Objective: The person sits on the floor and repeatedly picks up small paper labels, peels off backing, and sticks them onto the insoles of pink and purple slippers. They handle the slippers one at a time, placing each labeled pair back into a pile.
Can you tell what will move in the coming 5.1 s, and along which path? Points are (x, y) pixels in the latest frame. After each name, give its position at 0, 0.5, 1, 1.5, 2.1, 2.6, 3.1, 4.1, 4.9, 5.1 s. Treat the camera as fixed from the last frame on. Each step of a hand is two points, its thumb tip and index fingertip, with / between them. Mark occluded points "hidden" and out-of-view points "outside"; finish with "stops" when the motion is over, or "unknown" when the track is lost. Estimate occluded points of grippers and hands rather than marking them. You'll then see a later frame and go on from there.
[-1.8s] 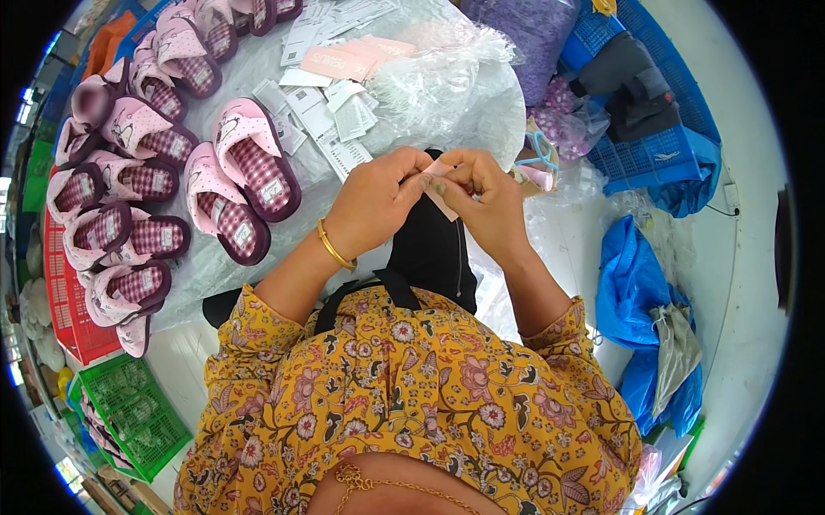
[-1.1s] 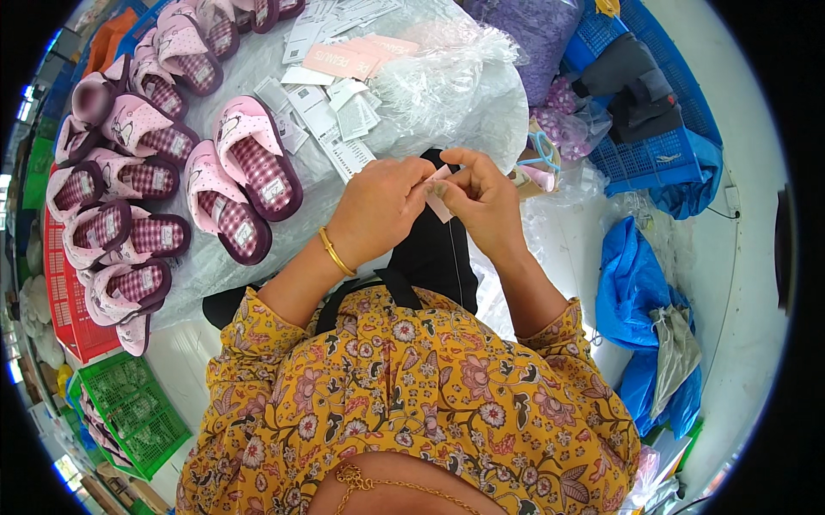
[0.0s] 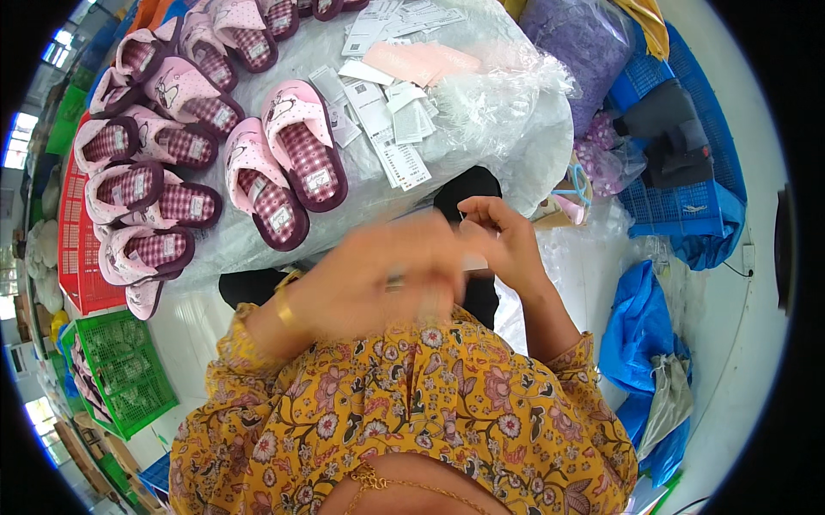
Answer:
pink paper hang tag: (474, 263) (459, 259) (457, 260) (455, 261) hidden hidden hidden hidden (416, 244) (427, 235)
long white barcode label: (400, 157) (400, 154) (395, 156) (381, 156) (379, 194) (357, 206) (352, 241) (370, 242) (412, 244) (427, 237)
thin clear plastic tag fastener: (465, 239) (459, 224) (452, 218) (440, 211) hidden hidden hidden (377, 237) (409, 211) (418, 209)
left hand: (457, 314)/(476, 284) (406, 197)/(405, 175) (391, 189)/(395, 168) (378, 186)/(380, 182) (380, 263)/(376, 261) (361, 231)/(358, 221) (362, 240)/(355, 228) (361, 241)/(361, 241) (402, 194)/(393, 182) (413, 156)/(404, 127)
right hand: (464, 230)/(463, 213) (459, 227)/(458, 214) (456, 228)/(453, 211) (442, 217)/(440, 198) (399, 183)/(399, 180) (390, 204)/(392, 192) (380, 230)/(383, 223) (380, 242)/(382, 233) (414, 226)/(419, 215) (424, 222)/(428, 214)

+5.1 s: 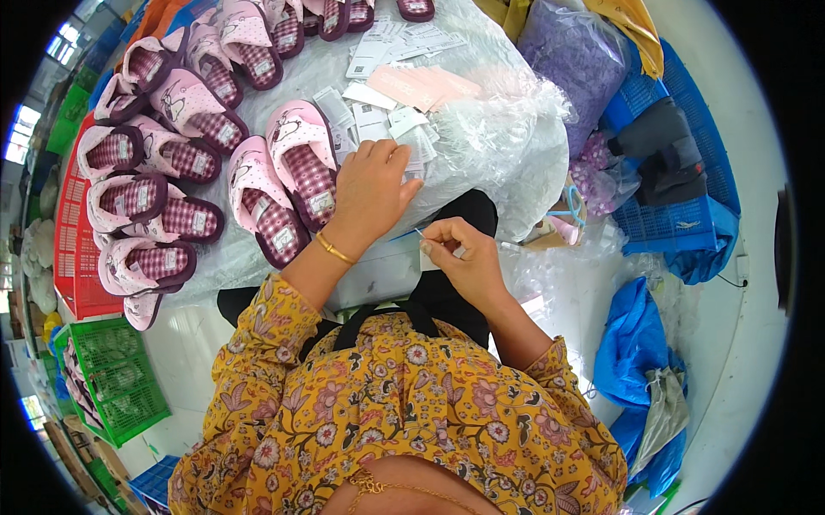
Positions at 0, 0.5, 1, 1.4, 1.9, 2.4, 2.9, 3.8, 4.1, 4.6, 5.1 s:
long white barcode label: (427, 260) (416, 248) (414, 239) (399, 250) (407, 267) (411, 259) (420, 287) (440, 262) (442, 259) (425, 248) (425, 240)
white folded paper label: (382, 157) (400, 185) (395, 192) (376, 232) (375, 232) (386, 235) (387, 253) (412, 237) (415, 232) (420, 232) hidden
small white printed tag: hidden hidden hidden hidden hidden hidden hidden (386, 57) (395, 64) (361, 57) (394, 135)
thin clear plastic tag fastener: (419, 233) (434, 222) hidden hidden hidden hidden hidden hidden hidden hidden hidden
left hand: (415, 181)/(407, 153) (390, 175)/(396, 161) (363, 223)/(373, 212) (376, 240)/(364, 215) (369, 233)/(366, 222) (372, 238)/(370, 229) (380, 244)/(378, 243) (386, 68)/(376, 68) (394, 75)/(382, 73) (359, 51)/(350, 55) (379, 137)/(375, 143)
right hand: (425, 246)/(428, 238) (433, 236)/(434, 227) (428, 190)/(425, 188) (403, 214)/(404, 208) (388, 233)/(400, 205) (397, 237)/(401, 217) (394, 260)/(396, 242) (422, 234)/(420, 226) (428, 235)/(427, 228) (423, 237)/(423, 232) (413, 170)/(425, 141)

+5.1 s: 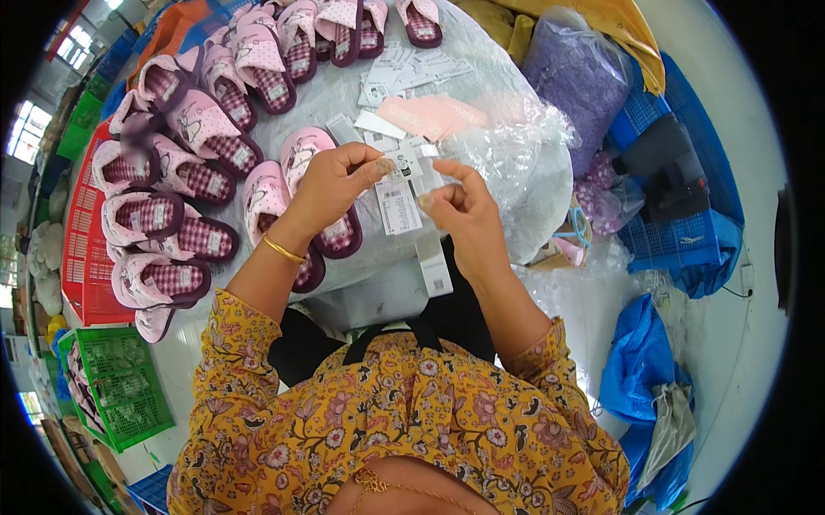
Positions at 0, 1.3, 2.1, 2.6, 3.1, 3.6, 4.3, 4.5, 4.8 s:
long white barcode label: (433, 267) (362, 304) (349, 290) (350, 289) (358, 281) hidden hidden hidden hidden
small white printed tag: (404, 165) (375, 261) hidden hidden hidden hidden hidden hidden hidden
pair of pink plaid slippers: (302, 209) (302, 209) (302, 210) (302, 210) (305, 209) (285, 217) (301, 206) stops
left hand: (389, 167)/(385, 172) (374, 260)/(365, 257) (308, 198)/(312, 196) (309, 204)/(319, 197) (312, 197)/(313, 191) (279, 205)/(278, 195) (292, 224)/(305, 207) stops
right hand: (422, 200)/(434, 171) (385, 271)/(387, 259) (334, 226)/(338, 203) (332, 222)/(336, 202) (328, 213)/(338, 194) (308, 204)/(308, 202) (324, 229)/(320, 213) (325, 226)/(320, 211) (327, 220)/(319, 208)

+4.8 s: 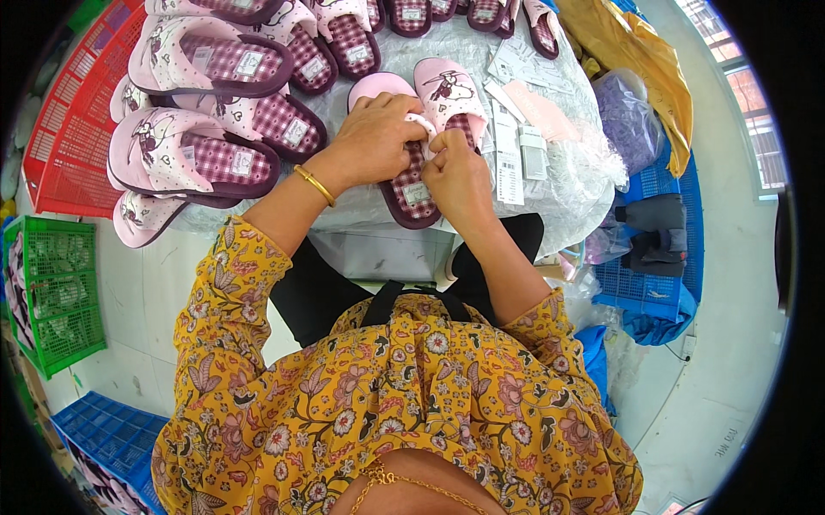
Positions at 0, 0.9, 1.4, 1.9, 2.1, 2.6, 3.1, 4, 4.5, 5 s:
pink paper hang tag: hidden hidden hidden hidden hidden (440, 238) (469, 206) (469, 205) (465, 207) (460, 215)
long white barcode label: hidden hidden hidden hidden (434, 228) (418, 241) (448, 214) (447, 209) (443, 210) (445, 219)
left hand: (400, 151)/(421, 139) (408, 137)/(414, 131) (402, 133)/(408, 129) (395, 130)/(405, 124) (398, 131)/(403, 124) (398, 135)/(400, 129) (415, 135)/(415, 127) (453, 165)/(459, 155) (452, 171)/(458, 159) (452, 173)/(453, 170)
right hand: (435, 162)/(439, 147) (439, 159)/(449, 150) (475, 234)/(472, 217) (461, 223)/(463, 216) (455, 220)/(458, 213) (464, 231)/(469, 225) (481, 186)/(474, 171) (468, 173)/(476, 167) (465, 175)/(472, 171) (462, 186)/(464, 180)

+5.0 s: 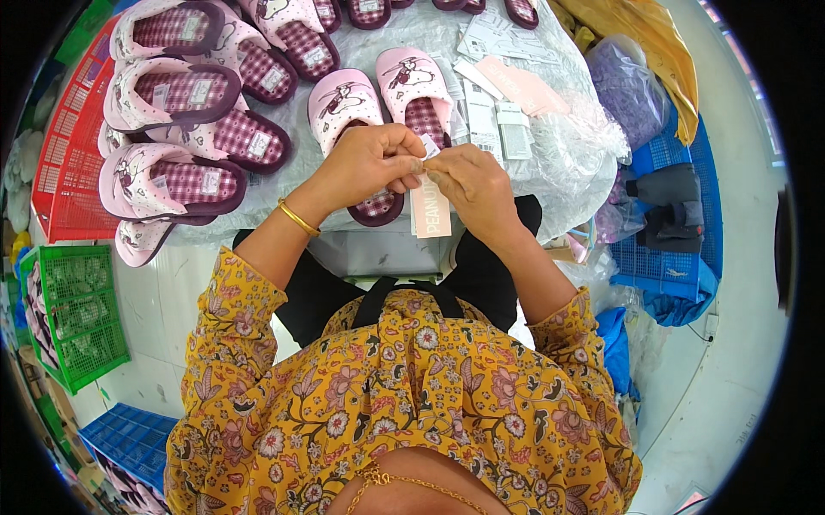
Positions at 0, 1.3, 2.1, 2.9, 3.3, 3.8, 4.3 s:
pair of pink plaid slippers: hidden outside outside outside (381, 121) (397, 123) (397, 123)
left hand: (417, 163)/(419, 160) (301, 129)/(304, 122) (328, 140)/(323, 131) (327, 135)/(302, 115) (335, 130)/(320, 113) (313, 122)/(303, 107) (344, 126)/(338, 104)
right hand: (431, 175)/(432, 169) (401, 127)/(412, 114) outside outside (382, 110)/(392, 91) (619, 432)/(596, 435) (499, 86)/(514, 79)

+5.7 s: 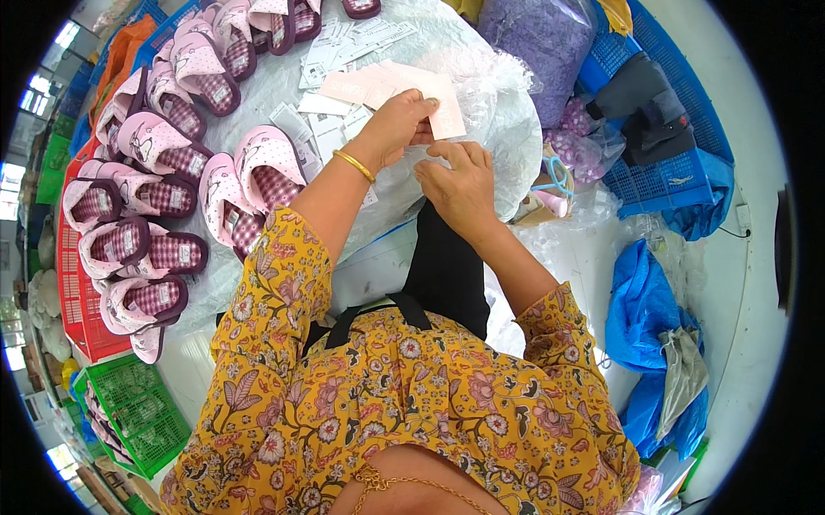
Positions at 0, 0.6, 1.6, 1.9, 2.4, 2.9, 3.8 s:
pink paper hang tag: (443, 111) (440, 112) (401, 197) (405, 205) (411, 216) (412, 218) (413, 257)
thin clear plastic tag fastener: hidden hidden (427, 193) (424, 200) (425, 208) (424, 210) hidden
left hand: (436, 101)/(442, 107) (434, 101)/(437, 107) (391, 206)/(386, 205) (395, 218)/(391, 215) (404, 229)/(397, 226) (404, 232)/(407, 204) (386, 235)/(400, 226)
right hand: (425, 175)/(424, 170) (402, 202)/(400, 197) (438, 198)/(436, 198) (432, 202)/(434, 200) (432, 205)/(437, 206) (430, 208)/(434, 215) (419, 235)/(423, 228)

